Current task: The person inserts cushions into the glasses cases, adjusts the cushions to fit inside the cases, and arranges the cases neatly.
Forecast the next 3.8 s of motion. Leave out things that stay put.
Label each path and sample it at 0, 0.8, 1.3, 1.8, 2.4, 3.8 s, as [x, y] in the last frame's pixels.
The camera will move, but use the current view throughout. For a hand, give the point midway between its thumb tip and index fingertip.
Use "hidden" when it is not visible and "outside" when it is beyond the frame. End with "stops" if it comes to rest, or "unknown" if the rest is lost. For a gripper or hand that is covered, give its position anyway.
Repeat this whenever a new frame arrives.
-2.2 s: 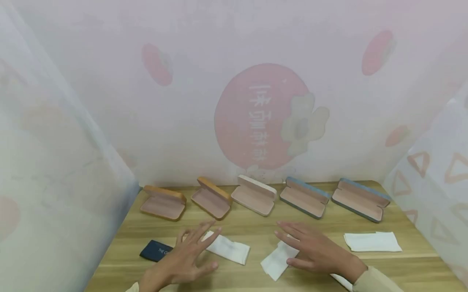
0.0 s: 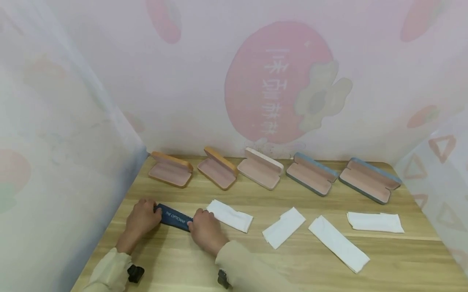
navy blue printed cloth: [175, 217] [178, 219] [176, 220] [174, 224] [170, 214] [167, 179]
left hand: [150, 208] [153, 209] [152, 211] [151, 212] [150, 205] [148, 176]
right hand: [187, 220] [186, 221] [184, 227] [185, 224] [184, 215] [182, 186]

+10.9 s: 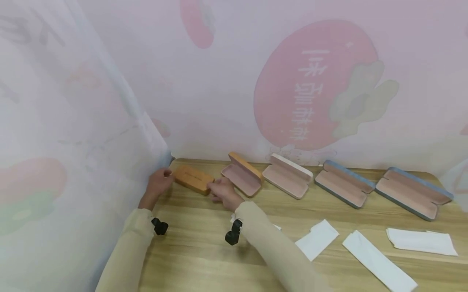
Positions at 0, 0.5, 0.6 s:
left hand: [164, 173] [177, 183] [184, 187]
right hand: [201, 186] [210, 193] [212, 194]

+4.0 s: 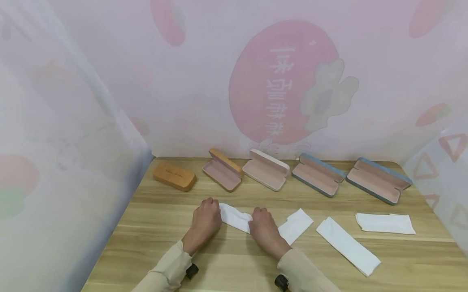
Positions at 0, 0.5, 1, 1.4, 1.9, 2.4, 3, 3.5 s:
folded white cloth: [235, 217] [235, 218] [235, 219] [235, 218] [234, 219] [231, 214] [229, 206] [226, 198]
left hand: [208, 210] [211, 211] [212, 210] [212, 208] [209, 207] [206, 203] [203, 194] [202, 186]
right hand: [244, 220] [242, 220] [241, 219] [242, 216] [242, 217] [238, 214] [236, 207] [234, 199]

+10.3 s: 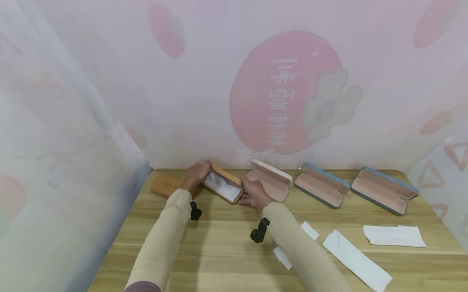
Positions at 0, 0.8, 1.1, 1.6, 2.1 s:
left hand: [199, 169] [198, 171] [196, 171] [196, 173] [207, 189]
right hand: [234, 182] [231, 184] [231, 185] [232, 191] [238, 194]

